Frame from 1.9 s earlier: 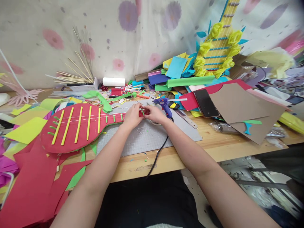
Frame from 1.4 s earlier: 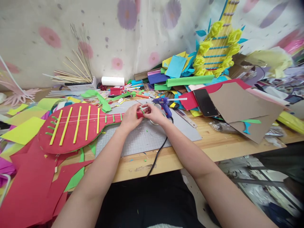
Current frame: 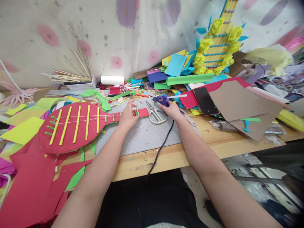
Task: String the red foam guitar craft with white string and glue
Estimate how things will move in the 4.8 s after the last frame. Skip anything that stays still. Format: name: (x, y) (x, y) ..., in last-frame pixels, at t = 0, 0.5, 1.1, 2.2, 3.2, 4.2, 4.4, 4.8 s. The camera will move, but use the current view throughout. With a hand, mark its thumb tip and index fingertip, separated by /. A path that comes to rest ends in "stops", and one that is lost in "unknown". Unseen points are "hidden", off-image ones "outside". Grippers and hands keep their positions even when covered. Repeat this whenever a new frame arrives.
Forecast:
blue hot glue gun: (162, 100) (157, 105) (155, 106) (155, 105) (162, 101) (164, 102) stops
left hand: (139, 116)/(135, 101) (139, 115)/(135, 101) (139, 115)/(135, 101) (139, 116)/(135, 101) (140, 114)/(134, 100) (143, 113)/(140, 102) (145, 114)/(140, 102) (142, 114)/(140, 103)
right hand: (159, 105)/(162, 105) (151, 109)/(156, 112) (150, 110)/(154, 113) (151, 110)/(154, 112) (157, 105)/(159, 108) (141, 112)/(140, 114) (142, 112)/(143, 115) (142, 112)/(145, 115)

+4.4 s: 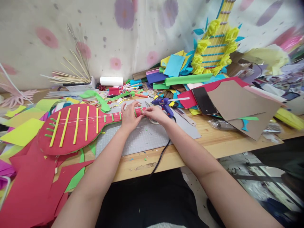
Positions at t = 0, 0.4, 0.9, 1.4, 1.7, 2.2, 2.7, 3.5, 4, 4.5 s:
left hand: (144, 114)/(139, 103) (141, 115)/(139, 104) (135, 111)/(135, 112) (136, 111)/(136, 112) (136, 112)/(136, 111) (132, 111)/(135, 107) (129, 106)/(129, 106) (140, 116)/(142, 105) (142, 114)/(139, 102) (142, 114)/(137, 103)
right hand: (141, 113)/(142, 116) (141, 113)/(144, 115) (139, 113)/(145, 116) (138, 114)/(144, 116) (137, 113)/(144, 116) (139, 113)/(143, 116) (139, 114)/(143, 116) (139, 113)/(143, 116) (145, 115)/(140, 106) (142, 115)/(139, 108)

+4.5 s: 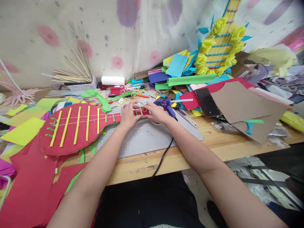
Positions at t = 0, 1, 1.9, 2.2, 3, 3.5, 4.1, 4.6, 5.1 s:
red foam guitar: (88, 125) (88, 125) (88, 124) (88, 124) (87, 125) (88, 124) (88, 124) (87, 115) (87, 115)
left hand: (143, 115)/(138, 103) (144, 114)/(141, 104) (141, 114)/(138, 106) (140, 112)/(136, 105) (138, 112)/(135, 104) (139, 112)/(131, 102) (132, 119)/(131, 106) (129, 116)/(128, 104) (129, 115)/(128, 108)

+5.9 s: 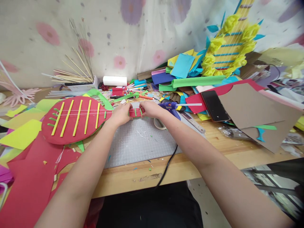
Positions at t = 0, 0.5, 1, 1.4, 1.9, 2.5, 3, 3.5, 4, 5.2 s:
left hand: (132, 118)/(131, 109) (132, 118)/(131, 109) (132, 118)/(133, 109) (132, 118)/(132, 109) (132, 118)/(133, 107) (139, 117)/(140, 108) (137, 114)/(136, 105) (142, 114)/(136, 104) stops

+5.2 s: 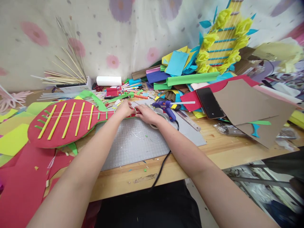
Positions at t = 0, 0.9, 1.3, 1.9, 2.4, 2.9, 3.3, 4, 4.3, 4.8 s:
right hand: (135, 115)/(134, 112) (136, 116)/(133, 111) (140, 115)/(133, 112) (140, 117)/(133, 111) (139, 115)/(133, 110) (142, 113)/(135, 105) (147, 113)/(139, 108) (145, 113)/(139, 111) (141, 115)/(138, 110) (136, 116)/(134, 109)

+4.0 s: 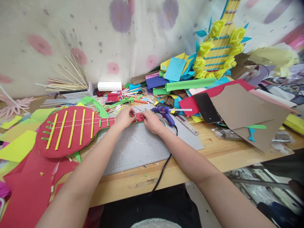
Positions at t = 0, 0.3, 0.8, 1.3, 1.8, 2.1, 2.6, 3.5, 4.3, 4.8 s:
blue hot glue gun: (164, 111) (164, 111) (164, 111) (164, 111) (164, 111) (164, 111) (164, 111) (150, 109) stops
left hand: (136, 118)/(134, 114) (137, 118)/(135, 115) (137, 120)/(135, 114) (137, 119)/(132, 112) (134, 117)/(132, 110) (133, 118)/(133, 111) (131, 115)/(129, 108) (130, 117)/(129, 109) stops
right hand: (145, 118)/(139, 116) (141, 120)/(138, 116) (136, 122)/(135, 114) (134, 119)/(137, 114) (130, 115)/(133, 119) (130, 115)/(133, 119) (167, 124)/(176, 125) (145, 111)/(150, 116) stops

